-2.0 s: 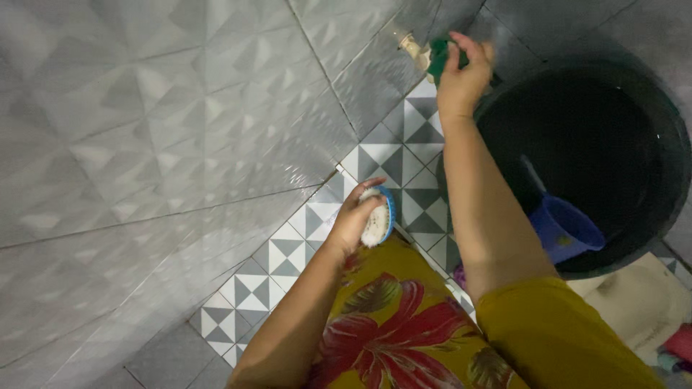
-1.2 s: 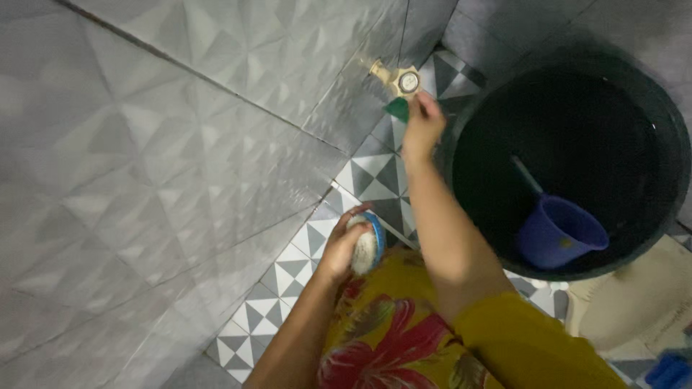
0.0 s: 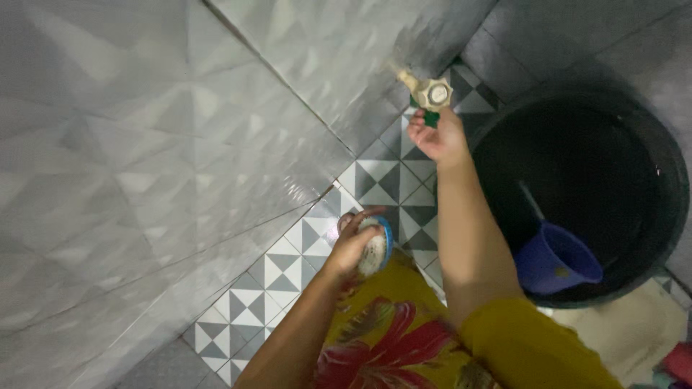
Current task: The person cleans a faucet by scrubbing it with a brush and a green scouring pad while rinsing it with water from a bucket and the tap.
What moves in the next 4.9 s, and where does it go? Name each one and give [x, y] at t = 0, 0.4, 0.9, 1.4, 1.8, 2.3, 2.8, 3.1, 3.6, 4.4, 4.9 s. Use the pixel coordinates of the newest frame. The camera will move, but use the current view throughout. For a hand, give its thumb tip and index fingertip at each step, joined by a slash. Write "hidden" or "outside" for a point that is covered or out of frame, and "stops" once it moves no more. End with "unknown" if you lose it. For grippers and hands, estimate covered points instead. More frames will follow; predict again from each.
blue and white oval scrub brush: [375, 245] [377, 246] [373, 243] [367, 248] [364, 244] [362, 247] [361, 240] [360, 240] [360, 246] [364, 240] [367, 245]
green scouring pad: [430, 117] [431, 120] [410, 101] [401, 99] [389, 88] [372, 100] [366, 110] [405, 66] [410, 78] [407, 70] [405, 70]
left hand: [379, 228]/[381, 209] [381, 231]/[385, 212] [375, 228]/[376, 210] [368, 233]/[372, 215] [364, 229]/[365, 211] [364, 226]/[366, 207] [360, 224]/[364, 206] [359, 225]/[363, 208] [361, 228]/[365, 211] stops
right hand: [437, 104]/[426, 105] [436, 98]/[429, 103] [416, 100]/[411, 100] [407, 99]/[404, 108] [385, 97]/[391, 90] [377, 106]/[376, 101] [372, 119]/[373, 110] [407, 70]/[414, 66] [419, 67]/[425, 58] [411, 73]/[415, 65] [408, 70]/[411, 68]

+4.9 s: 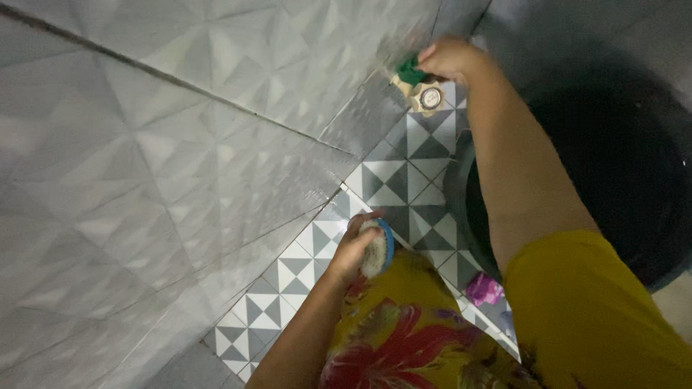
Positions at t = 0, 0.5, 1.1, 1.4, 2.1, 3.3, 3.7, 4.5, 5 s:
green scouring pad: [411, 71] [416, 74] [428, 84] [436, 88] [456, 95] [432, 77] [444, 85] [417, 104] [411, 102]
right hand: [413, 71]/[417, 69] [415, 76]/[420, 73] [429, 89]/[436, 78] [448, 102]/[429, 102] [440, 110]/[436, 100] [433, 101]/[430, 95] [437, 104]/[435, 99] [423, 105]/[414, 104] [414, 104]/[411, 96]

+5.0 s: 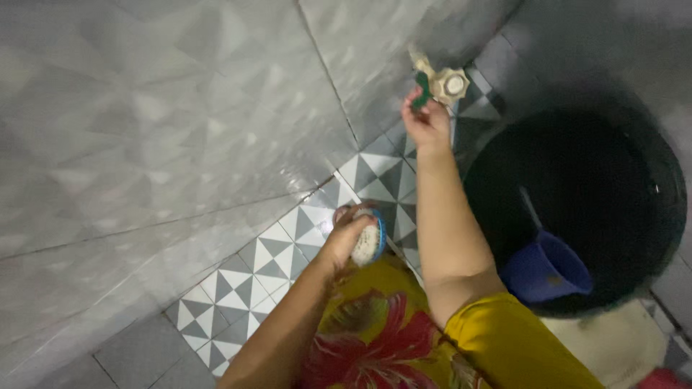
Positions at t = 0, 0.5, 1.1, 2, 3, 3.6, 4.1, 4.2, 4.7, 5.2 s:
blue and white oval scrub brush: [369, 237] [370, 235] [364, 232] [369, 229] [377, 230] [378, 228] [384, 229] stops
green scouring pad: [422, 91] [436, 89] [444, 94] [447, 101] [440, 105] [429, 94] [456, 107] [445, 107] [449, 99] [460, 101]
left hand: [371, 219]/[375, 206] [370, 219]/[374, 202] [365, 214]/[372, 200] [372, 212]/[380, 197] [380, 211]/[387, 197] [383, 213]/[390, 199] [388, 213]/[395, 199] [389, 214]/[396, 200] [393, 218]/[396, 203] [389, 216]/[392, 199]
right hand: [425, 93]/[423, 84] [439, 100]/[440, 90] [443, 103]/[441, 90] [446, 104]/[445, 98] [444, 108]/[440, 104] [435, 102]/[435, 96] [467, 116]/[461, 106] [461, 100]/[457, 89] [467, 90]/[449, 88] [466, 97]/[453, 88]

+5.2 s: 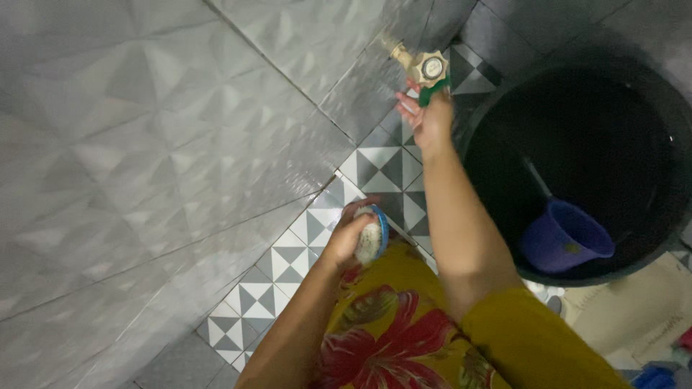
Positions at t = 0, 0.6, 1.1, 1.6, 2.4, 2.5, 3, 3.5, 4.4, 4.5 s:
blue and white oval scrub brush: [372, 236] [387, 199] [393, 144] [391, 136] [414, 61] [412, 50] [410, 77] [420, 87] [417, 95] [421, 106]
green scouring pad: [432, 91] [411, 179] [409, 148] [408, 112] [383, 94] [383, 94] [385, 99] [387, 104] [388, 138] [392, 144]
left hand: [373, 217]/[376, 198] [381, 176]/[393, 172] [398, 127]/[403, 106] [402, 121]/[400, 97] [398, 100]/[387, 56] [395, 97]/[380, 56] [393, 88]/[384, 56] [388, 100]/[386, 60] [376, 136]/[383, 123] [380, 138]/[389, 127]
right hand: [438, 85]/[423, 78] [456, 173]/[450, 170] [484, 114]/[445, 114] [488, 148]/[473, 141] [400, 70]/[419, 26] [394, 66]/[410, 23] [392, 84]/[407, 50] [433, 80]/[435, 63] [430, 86]/[438, 69] [429, 93]/[436, 77]

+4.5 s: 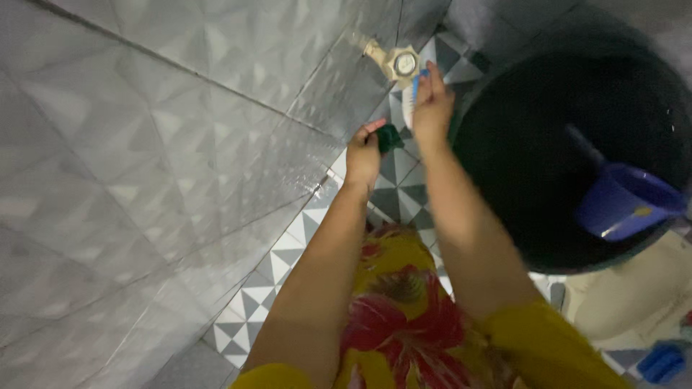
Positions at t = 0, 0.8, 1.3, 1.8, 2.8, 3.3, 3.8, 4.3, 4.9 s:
blue and white oval scrub brush: [414, 97] [385, 150] [377, 162] [370, 194] stops
green scouring pad: [387, 137] [396, 132] [400, 128] [397, 70] [394, 61] [410, 40] [396, 39] [400, 57] [399, 57]
left hand: [375, 132]/[384, 121] [390, 137]/[384, 137] [376, 151]/[378, 147] [371, 187]/[369, 180] [366, 182]/[365, 174] [359, 179]/[361, 171] stops
right hand: [422, 84]/[428, 68] [408, 131]/[395, 121] [417, 116]/[418, 116] [425, 56]/[413, 50] [396, 68]/[391, 46] [392, 68]/[380, 44] [388, 38]/[389, 32] [385, 62]/[392, 29] [397, 55]/[399, 41]

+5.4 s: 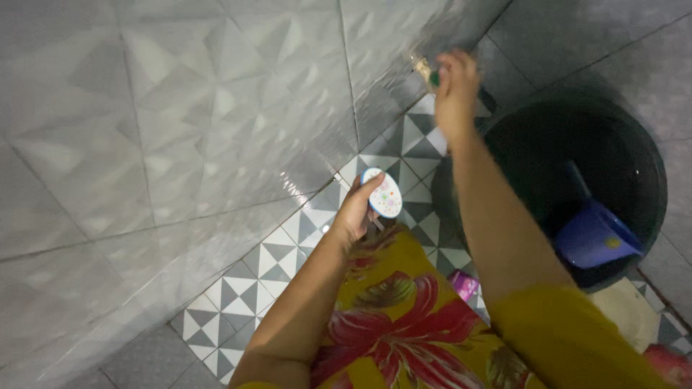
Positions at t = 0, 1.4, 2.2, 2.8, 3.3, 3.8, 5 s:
green scouring pad: [436, 78] [446, 67] [453, 67] [435, 66] [431, 76] [442, 69] [439, 76]
right hand: [448, 70]/[444, 65] [453, 66]/[449, 58] [462, 61]/[451, 63] [440, 60]/[434, 58] [434, 65]/[434, 71] [448, 59]/[439, 59] [446, 65]/[442, 71]

